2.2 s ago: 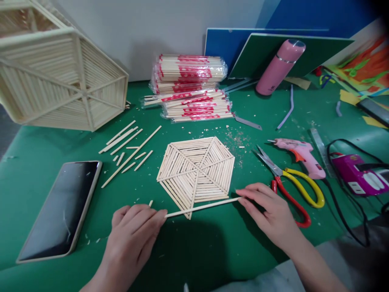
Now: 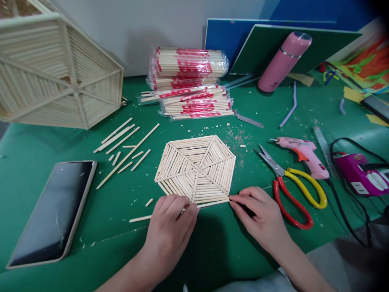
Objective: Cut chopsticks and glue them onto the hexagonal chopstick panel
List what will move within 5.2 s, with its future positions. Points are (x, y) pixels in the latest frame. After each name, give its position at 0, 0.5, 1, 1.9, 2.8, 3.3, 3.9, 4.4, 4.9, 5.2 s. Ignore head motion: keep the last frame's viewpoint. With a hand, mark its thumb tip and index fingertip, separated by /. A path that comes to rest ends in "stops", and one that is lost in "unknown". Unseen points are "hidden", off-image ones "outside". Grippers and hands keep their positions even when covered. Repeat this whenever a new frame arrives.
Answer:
long wooden chopstick: (181, 210) (182, 210) (183, 208) (183, 208) (182, 208) (183, 208) (182, 209) (183, 209) (181, 219) (176, 224)
left hand: (195, 209)/(197, 214) (195, 209)/(198, 213) (187, 210)/(192, 214) (187, 210)/(190, 216) (187, 210)/(190, 218) (189, 208)/(191, 213) (189, 209)/(192, 213) (188, 209)/(191, 213) (184, 219)/(190, 214) (175, 236)/(181, 228)

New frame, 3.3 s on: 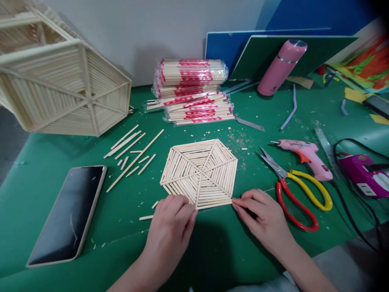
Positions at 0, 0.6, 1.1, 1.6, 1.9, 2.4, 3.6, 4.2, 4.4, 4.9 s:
long wooden chopstick: (187, 210) (187, 210) (187, 211) (186, 220) (182, 224) (173, 216) (203, 174) (216, 190) (216, 190) (225, 204)
scissors with red and yellow handles: (291, 183) (291, 183) (291, 183) (291, 183) (289, 184) (296, 187) (252, 206) (249, 210) (250, 210) (254, 219)
left hand: (193, 210)/(195, 215) (193, 211)/(196, 215) (193, 210)/(195, 215) (188, 220)/(195, 215) (181, 235)/(186, 227) (173, 230)/(171, 216) (208, 174)/(208, 176) (219, 195)/(223, 197) (221, 196)/(225, 196) (225, 206)/(234, 208)
right hand: (239, 206)/(232, 203) (239, 206)/(232, 203) (239, 205)/(232, 203) (265, 199)/(262, 189) (308, 196)/(308, 184) (316, 198)/(309, 190) (253, 235)/(252, 191) (247, 235)/(248, 193) (247, 236)/(247, 196) (249, 249)/(248, 205)

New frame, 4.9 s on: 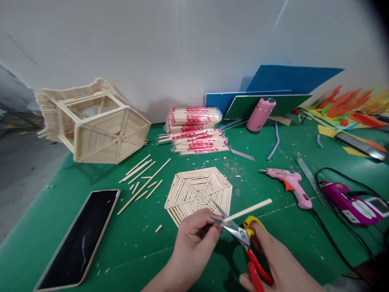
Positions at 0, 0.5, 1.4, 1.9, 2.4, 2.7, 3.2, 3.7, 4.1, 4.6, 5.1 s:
long wooden chopstick: (220, 222) (225, 231) (224, 228) (227, 233) (225, 232) (228, 234) (229, 236) (230, 239) (230, 240) (230, 237) (231, 243)
scissors with red and yellow handles: (250, 244) (255, 254) (251, 249) (253, 252) (254, 252) (255, 255) (255, 255) (257, 259) (256, 258) (255, 256) (258, 260)
left hand: (220, 225)/(227, 226) (221, 232)/(230, 236) (221, 233)/(230, 236) (223, 236)/(235, 238) (222, 235)/(234, 242) (226, 235)/(238, 243) (226, 239)/(238, 249) (233, 242)/(242, 254) (231, 245)/(241, 260) (226, 243)/(238, 249) (236, 247)/(243, 262)
right hand: (245, 274)/(243, 229) (252, 276)/(243, 236) (251, 274)/(242, 238) (251, 276)/(248, 241) (250, 272)/(246, 242) (255, 271)/(247, 238) (251, 280)/(246, 230) (259, 281)/(248, 245) (253, 287)/(248, 237) (250, 282)/(246, 234) (259, 288)/(246, 239)

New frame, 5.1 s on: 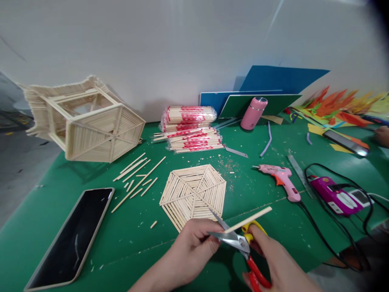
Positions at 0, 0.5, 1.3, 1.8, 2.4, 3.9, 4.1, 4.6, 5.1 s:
long wooden chopstick: (222, 234) (221, 229) (221, 232) (221, 231) (223, 232) (220, 225) (220, 226) (220, 227) (148, 193)
scissors with red and yellow handles: (249, 251) (247, 247) (248, 247) (248, 247) (249, 250) (245, 244) (245, 246) (247, 244) (268, 215)
left hand: (227, 237)/(233, 251) (219, 233)/(226, 247) (221, 241)/(230, 254) (227, 240)/(232, 252) (224, 235)/(234, 249) (217, 230)/(230, 233) (217, 229)/(230, 234) (215, 232)/(225, 233) (149, 196)/(151, 192)
right hand: (249, 275)/(238, 231) (242, 272)/(241, 223) (246, 275)/(240, 222) (249, 266)/(239, 231) (249, 271)/(240, 233) (243, 267)/(238, 232) (245, 266)/(238, 240) (248, 273)/(241, 225) (260, 223)/(263, 207)

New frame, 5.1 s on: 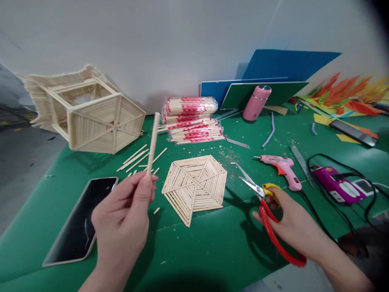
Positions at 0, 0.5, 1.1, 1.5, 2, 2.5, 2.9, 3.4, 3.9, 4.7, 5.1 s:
long wooden chopstick: (148, 180) (198, 227) (197, 235) (197, 238) (128, 214) (136, 204) stops
short cut chopstick piece: hidden hidden hidden hidden (235, 211) (211, 215) (205, 213) (207, 213) stops
scissors with red and yellow handles: (267, 202) (273, 193) stops
left hand: (147, 182)/(150, 178) (202, 227)/(205, 232) (199, 236)/(205, 241) (202, 239)/(204, 252) (157, 200)/(157, 200) (176, 211)/(179, 207) (194, 217)/(194, 216) (195, 215)/(196, 219) (194, 215)/(198, 218) (193, 213)/(197, 214) (193, 215)/(196, 213)
right hand: (258, 210)/(262, 195) (250, 219)/(241, 201) (216, 230)/(209, 229) (218, 237)/(220, 248) (231, 213)/(224, 212) (208, 217)/(205, 217) (202, 215)/(197, 215) (223, 215)/(221, 217) (225, 211)/(226, 208) (224, 208)/(225, 213) (224, 209)/(225, 214)

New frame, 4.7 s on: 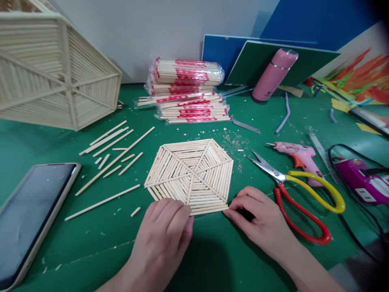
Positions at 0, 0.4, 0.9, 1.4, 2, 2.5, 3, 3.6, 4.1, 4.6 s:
short cut chopstick piece: (208, 211) (207, 213) (208, 211) (209, 212) (208, 215) (211, 214) (212, 213) (214, 240) (211, 251) (211, 250)
pink hot glue gun: (302, 157) (302, 157) (302, 157) (302, 157) (302, 156) (307, 162) (315, 174) (268, 218) (249, 224) (242, 227)
left hand: (187, 216)/(192, 218) (188, 220)/(191, 218) (188, 218)/(193, 219) (188, 220)/(194, 218) (179, 223)/(184, 223) (194, 225)/(198, 224) (190, 221)/(196, 224) (192, 257)/(199, 250) (184, 268)/(198, 253) (191, 272)/(201, 251)

